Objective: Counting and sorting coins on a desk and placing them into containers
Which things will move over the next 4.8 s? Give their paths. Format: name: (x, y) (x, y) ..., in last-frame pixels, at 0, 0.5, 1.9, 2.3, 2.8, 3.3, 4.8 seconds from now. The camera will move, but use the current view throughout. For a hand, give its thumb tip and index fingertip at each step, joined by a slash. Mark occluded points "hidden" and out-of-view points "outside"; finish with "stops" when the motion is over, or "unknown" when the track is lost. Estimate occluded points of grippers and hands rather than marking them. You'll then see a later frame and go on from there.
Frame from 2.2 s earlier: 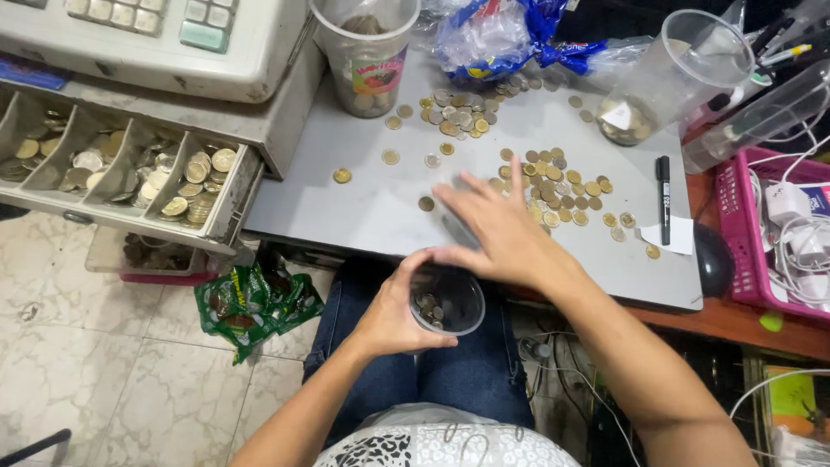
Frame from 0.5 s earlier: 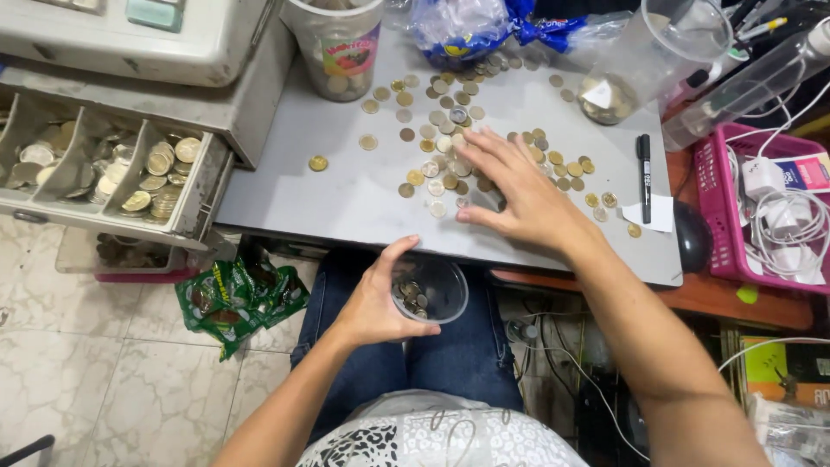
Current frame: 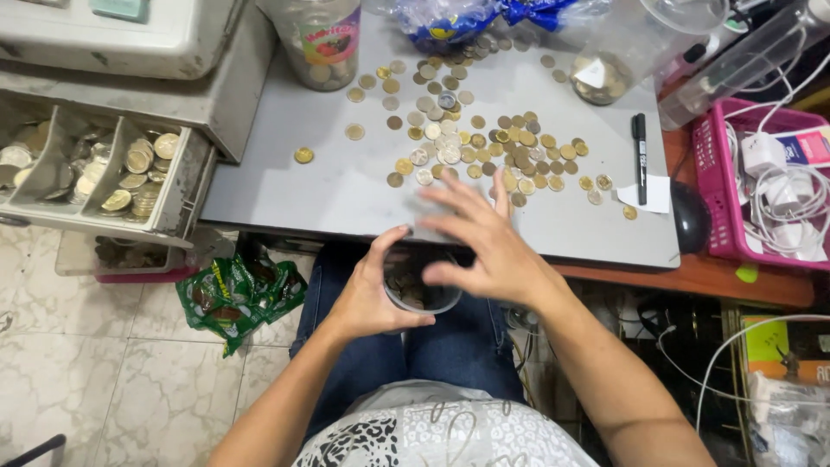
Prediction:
left hand: (434, 323)/(407, 226) (433, 324)/(403, 225) (431, 326)/(405, 228) (436, 323)/(408, 225) (425, 319)/(389, 221) stops
right hand: (418, 286)/(414, 227) (420, 225)/(438, 159) (429, 214)/(438, 173) (417, 265)/(416, 235) (390, 257)/(395, 178) (404, 254)/(405, 209) (414, 214)/(428, 156)

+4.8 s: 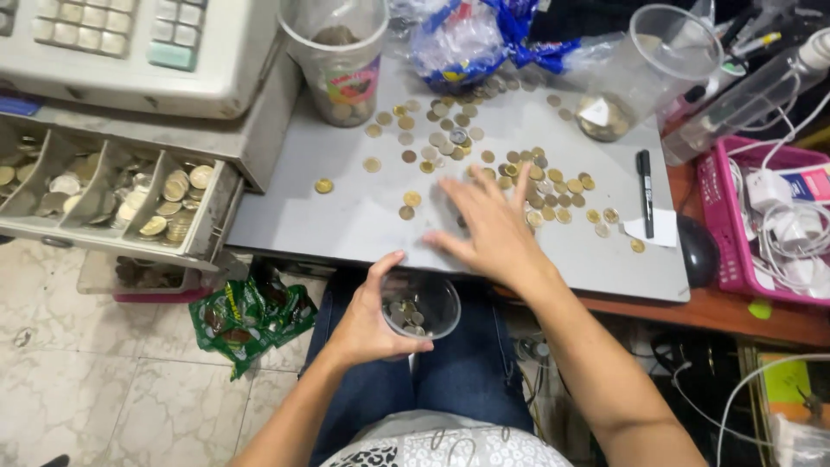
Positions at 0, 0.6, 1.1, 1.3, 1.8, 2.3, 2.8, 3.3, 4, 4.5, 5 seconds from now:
loose gold and silver coins: (519, 179) (523, 177) (523, 170) (523, 178) (523, 178) (531, 174) (523, 179) (497, 187) (526, 169) (503, 180) (495, 173)
right hand: (424, 240)/(439, 185) (440, 214)/(453, 182) (432, 228)/(431, 188) (431, 271)/(424, 234) (423, 252)/(424, 198) (427, 210)/(442, 154) (431, 193)/(447, 136) (453, 182)/(470, 137) (453, 221)/(451, 186) (472, 108)/(502, 76) (464, 112)/(488, 77)

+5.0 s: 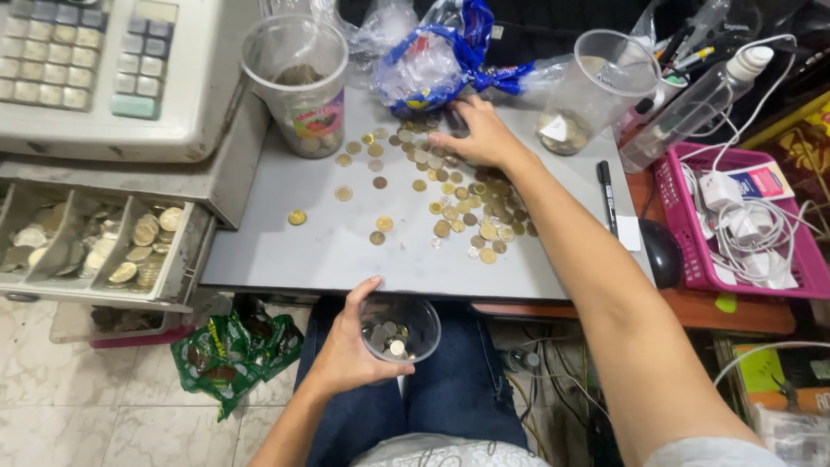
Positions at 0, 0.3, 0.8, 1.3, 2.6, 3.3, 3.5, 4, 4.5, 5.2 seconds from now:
clear plastic cup with purple label: (401, 330) (400, 329) (401, 328) (400, 327) (397, 325) (396, 325) (398, 326) (370, 321) (370, 325) (260, 279)
blue and clear plastic bag: (432, 67) (409, 57) (406, 74) stops
single gold coin: (297, 218) (297, 218) (297, 218) (297, 218) (297, 218) (297, 218) (297, 218) (297, 218) (295, 214) (345, 229)
loose gold and silver coins: (464, 192) (451, 187) (435, 204) (454, 195) (449, 206) (449, 197) (460, 200) stops
left hand: (410, 373)/(378, 281) (411, 372)/(378, 282) (412, 371)/(379, 277) (413, 372)/(378, 278) (410, 371)/(375, 274) (408, 369)/(374, 273) (407, 374)/(377, 273) (391, 367)/(344, 274) (385, 370)/(344, 274) (297, 333)/(220, 255)
right hand: (428, 136)/(450, 102) (393, 138)/(400, 106) (439, 181)/(408, 174) (421, 251)/(415, 208) (399, 325)/(386, 290) (372, 287)/(376, 232) (402, 310)/(396, 286) (370, 297)/(357, 279) (293, 206)/(273, 199) (367, 261)/(347, 254)

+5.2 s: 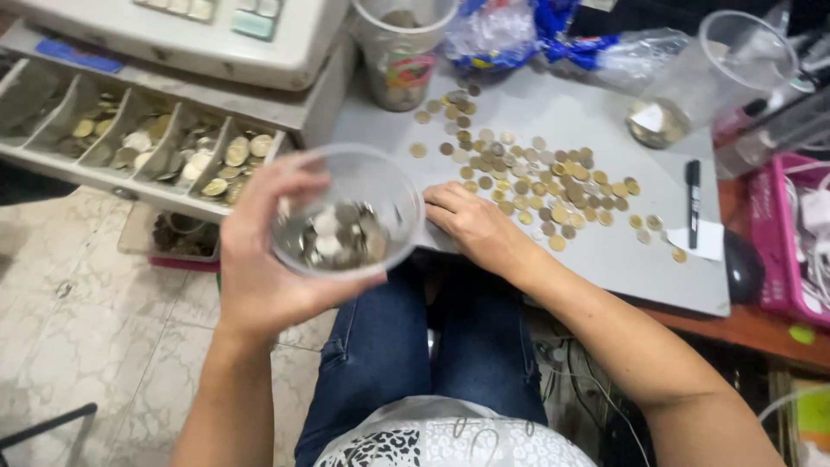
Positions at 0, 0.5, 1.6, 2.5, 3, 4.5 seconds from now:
clear plastic cup with purple label: (345, 215) (366, 128) stops
black marker: (693, 204) (693, 204) (693, 204) (826, 217) (804, 254) outside
black marker cap: (693, 173) (693, 173) (693, 173) outside (748, 221) outside
white paper slip: (700, 239) (700, 239) (700, 239) (700, 239) (716, 242) (761, 239)
single gold coin: (413, 187) (448, 204) hidden hidden hidden hidden
left hand: (378, 271)/(322, 181) (414, 152)/(321, 67) (379, 211)/(297, 175) (668, 258)/(681, 248) (730, 228)/(762, 201) (708, 187)/(700, 196)
right hand: (433, 221)/(414, 211) (458, 206)/(445, 196) (460, 191)/(443, 177) (786, 209)/(825, 193) (799, 227)/(767, 228) (801, 221)/outside

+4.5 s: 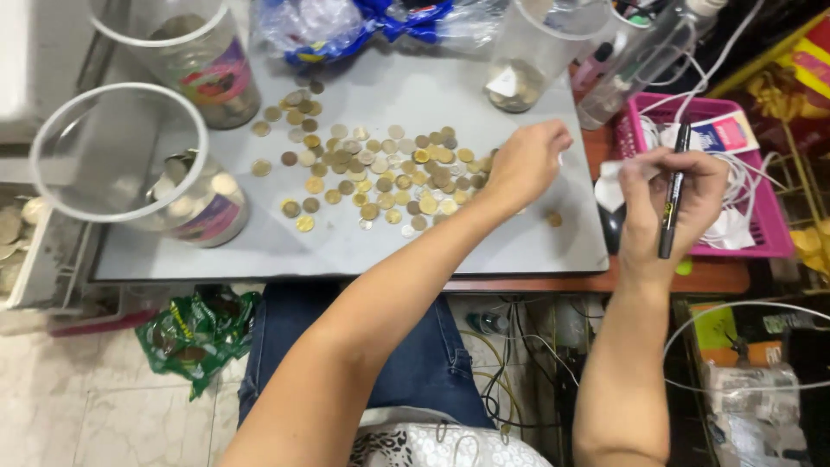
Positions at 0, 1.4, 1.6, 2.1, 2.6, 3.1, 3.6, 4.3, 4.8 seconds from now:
black marker: (674, 191) (568, 233) (570, 235) (586, 235) (540, 273) (502, 284) (420, 326) (501, 257) (591, 232)
black marker cap: (682, 140) (542, 161) stops
white paper slip: (610, 185) (517, 247) (517, 245) (513, 245) (503, 245) (463, 243) (271, 206) hidden hidden
pointed white paper scrap: (559, 158) (521, 148) stops
small squarish white paper scrap: hidden hidden hidden hidden hidden hidden (389, 268) (447, 230) (488, 154)
left hand: (566, 139)/(563, 149) (514, 299)/(521, 251) (513, 298)/(519, 252) (513, 295)/(520, 251) (502, 268)/(504, 246) (464, 241)/(461, 246) (230, 189)/(245, 182) (310, 182)/(318, 174) (485, 169)/(487, 141)
right hand: (632, 163)/(669, 165) (528, 226)/(534, 227) (531, 229)/(535, 229) (538, 217)/(539, 214) (514, 247)/(522, 240) (467, 241)/(476, 248) (395, 299)/(421, 289) (455, 227)/(478, 218) (564, 190)/(571, 179)

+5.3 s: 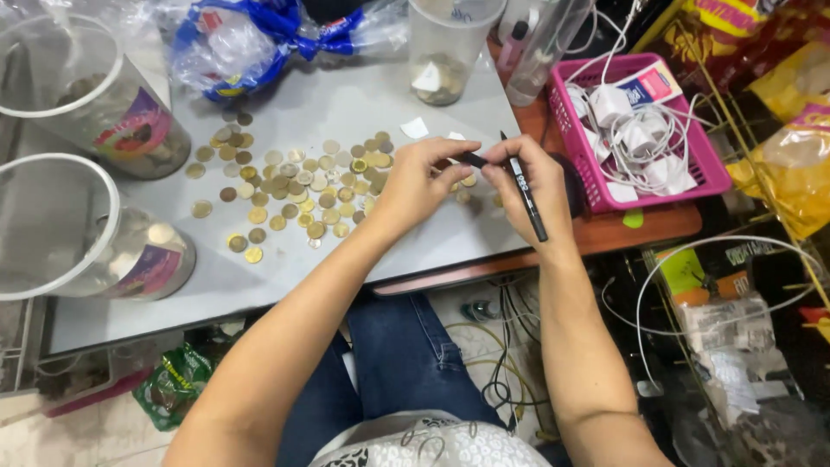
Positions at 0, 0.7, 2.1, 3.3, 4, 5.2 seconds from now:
black marker: (524, 189) (530, 181) (476, 126) (459, 133) stops
black marker cap: (469, 160) (452, 155) (465, 97) (444, 106) stops
loose gold and silver coins: (305, 182) (305, 182) (305, 182) (305, 182) (305, 182) (324, 189)
left hand: (473, 168)/(478, 148) (455, 154)/(459, 149) (300, 206)/(279, 182) (350, 296)/(373, 302) (337, 298)/(368, 301) (302, 198)/(290, 180)
right hand: (487, 168)/(490, 158) (509, 146)/(494, 163) (520, 142)/(480, 117) (359, 360)/(340, 282) (321, 319)/(326, 256) (358, 283)/(364, 225)

